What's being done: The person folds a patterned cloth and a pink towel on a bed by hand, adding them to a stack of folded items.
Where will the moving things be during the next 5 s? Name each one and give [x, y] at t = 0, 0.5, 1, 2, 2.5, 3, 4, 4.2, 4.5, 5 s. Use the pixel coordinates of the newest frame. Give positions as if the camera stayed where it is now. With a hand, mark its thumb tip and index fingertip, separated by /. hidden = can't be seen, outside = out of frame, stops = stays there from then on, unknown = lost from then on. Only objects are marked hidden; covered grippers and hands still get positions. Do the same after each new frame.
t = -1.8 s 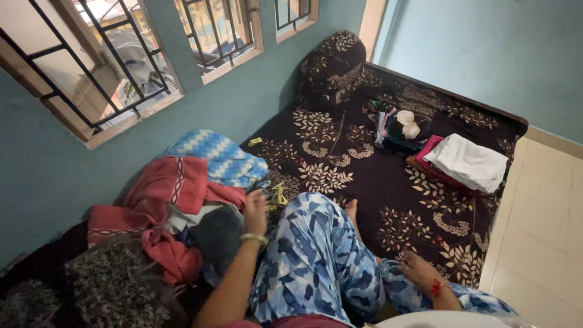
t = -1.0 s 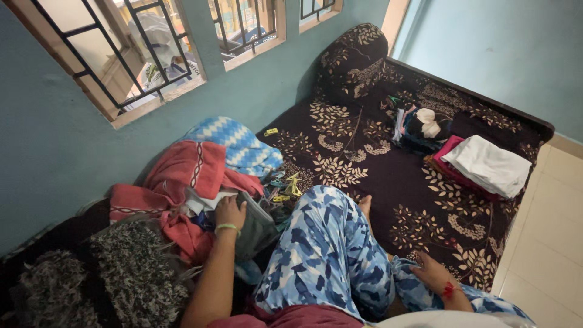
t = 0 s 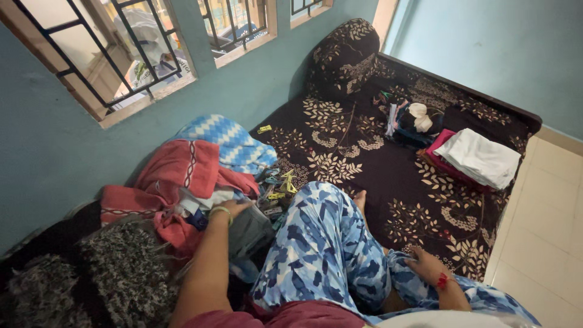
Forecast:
pink towel with white patterned border: [169, 188] [169, 188] [172, 187] [246, 221] [279, 240] [339, 252] [302, 252] [299, 250] [299, 248] [369, 264]
dark grey cloth: [247, 231] [248, 245] [272, 222] stops
left hand: [254, 204]/[238, 203] [256, 215]/[248, 213] [212, 180]/[195, 171] [345, 232]/[353, 217] [393, 301]/[418, 277] [311, 260]/[320, 239] [364, 271]/[372, 261] [367, 273]/[372, 265] [347, 270]/[342, 260] [297, 250]/[303, 238]
right hand: [401, 258]/[407, 244] [401, 261]/[406, 247] [401, 261]/[406, 246] [387, 256]/[404, 227] [384, 268]/[402, 246] [538, 283]/outside [378, 277]/[372, 258] [366, 273]/[368, 265] [414, 257]/[413, 250] outside

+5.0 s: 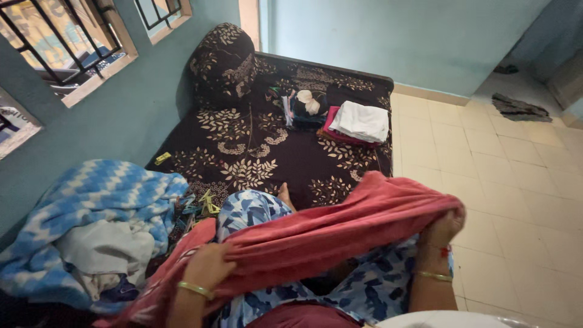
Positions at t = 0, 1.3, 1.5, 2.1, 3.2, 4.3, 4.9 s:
pink towel with white patterned border: [296, 244] [321, 175] [311, 183] [311, 183] [317, 177] [324, 177] [323, 192]
left hand: [232, 263]/[233, 248] [266, 194]/[269, 197] [289, 224]/[291, 213] [310, 242]/[307, 237] [319, 238]/[317, 231] [309, 164]/[309, 160] [326, 241]/[331, 229]
right hand: [452, 201]/[451, 198] [424, 181]/[420, 178] [400, 185]/[397, 184] [370, 196]/[373, 191] [410, 174]/[408, 171] [468, 174]/[470, 175] [477, 211]/[478, 209]

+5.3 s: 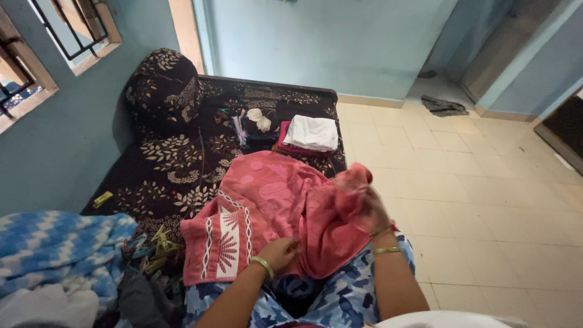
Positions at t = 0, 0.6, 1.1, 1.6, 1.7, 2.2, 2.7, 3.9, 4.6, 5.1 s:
pink towel with white patterned border: [278, 211] [273, 209] [272, 207] [272, 209] [272, 209] [271, 208] [267, 206] [271, 206] stops
left hand: [299, 251]/[298, 242] [282, 239]/[288, 220] [285, 231]/[286, 223] [299, 263]/[306, 262] [296, 268]/[302, 266] [292, 276]/[299, 275] [293, 271]/[296, 261] [285, 226]/[292, 217] [277, 264]/[287, 249] [276, 239]/[275, 233]
right hand: [362, 188]/[352, 182] [304, 226]/[296, 215] [310, 208]/[308, 204] [332, 194]/[327, 195] [333, 193]/[329, 194] [353, 184]/[352, 188] [295, 166]/[292, 150] [287, 244]/[294, 220] [322, 205]/[321, 202] [286, 244]/[286, 232]

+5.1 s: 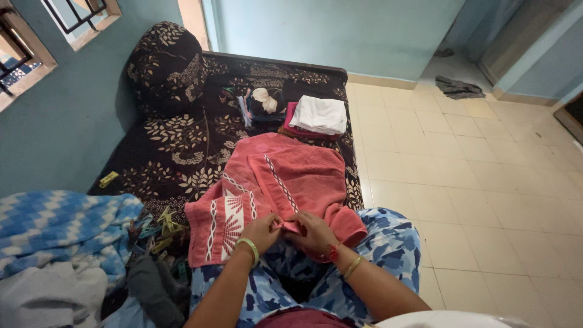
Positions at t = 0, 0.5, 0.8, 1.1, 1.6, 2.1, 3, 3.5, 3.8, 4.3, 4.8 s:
pink towel with white patterned border: [278, 196] [281, 188] [285, 184] [287, 189] [297, 193] [291, 185] [289, 184] [290, 184] [287, 183] [287, 181] [275, 184]
left hand: [280, 227]/[279, 221] [266, 225]/[268, 217] [237, 222]/[237, 213] [241, 198]/[242, 188] [300, 225]/[300, 222] [295, 220]/[296, 215] [292, 216]/[295, 203] [294, 218]/[295, 208] [290, 214]/[288, 208] [238, 134]/[235, 130] [168, 164]/[167, 166]
right hand: [290, 233]/[291, 221] [329, 199]/[329, 193] [339, 194]/[339, 188] [315, 221]/[311, 215] [362, 186]/[365, 186] [306, 211]/[310, 208] [303, 216]/[302, 209] [302, 217]/[301, 211] [302, 218]/[302, 209] [319, 212]/[318, 195] [360, 201]/[355, 196]

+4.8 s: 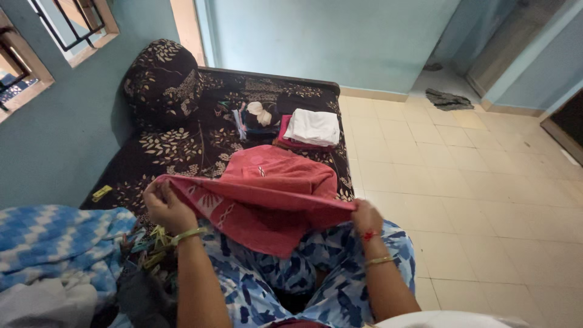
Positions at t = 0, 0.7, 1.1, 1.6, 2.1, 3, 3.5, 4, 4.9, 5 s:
pink towel with white patterned border: [271, 196] [284, 192] [282, 200] [280, 198] [281, 197] [280, 195] stops
left hand: [164, 178]/[163, 180] [168, 200]/[169, 200] [186, 209]/[184, 207] [183, 211]/[180, 210] [181, 211]/[180, 211] [179, 212]/[177, 212] [174, 212]/[173, 214] [283, 229]/[274, 207] [283, 230]/[289, 218] [284, 229]/[289, 218]
right hand: [357, 211]/[352, 207] [423, 207]/[424, 203] [370, 210]/[367, 201] [327, 218]/[328, 213] [329, 222]/[327, 218] [333, 212]/[332, 206] [332, 212]/[333, 206] [306, 229]/[307, 226] [363, 211]/[361, 197] [371, 216]/[374, 201]

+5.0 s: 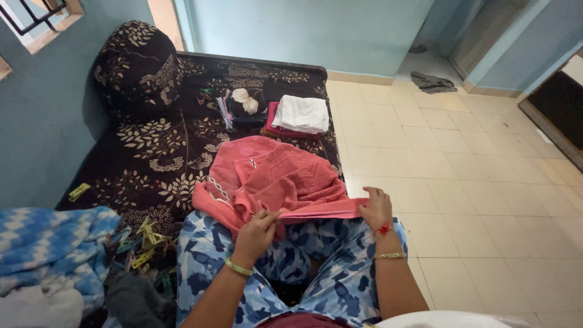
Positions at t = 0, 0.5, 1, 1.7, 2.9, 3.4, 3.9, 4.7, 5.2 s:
pink towel with white patterned border: [271, 184] [271, 182] [279, 188] [299, 178] [271, 190] [270, 190] [266, 190] stops
left hand: [276, 223]/[280, 212] [276, 221]/[278, 211] [275, 239]/[275, 231] [223, 125]/[225, 116] [217, 200]/[216, 190] [259, 204]/[261, 192] [307, 226]/[301, 214] [291, 218]/[289, 215] [301, 254]/[299, 256]
right hand: [362, 205]/[365, 189] [371, 204]/[371, 197] [387, 188]/[381, 174] [390, 122]/[381, 108] [337, 209]/[329, 211] [328, 214]/[320, 201] [315, 213]/[316, 207] [326, 204]/[325, 220] [325, 197]/[313, 205]

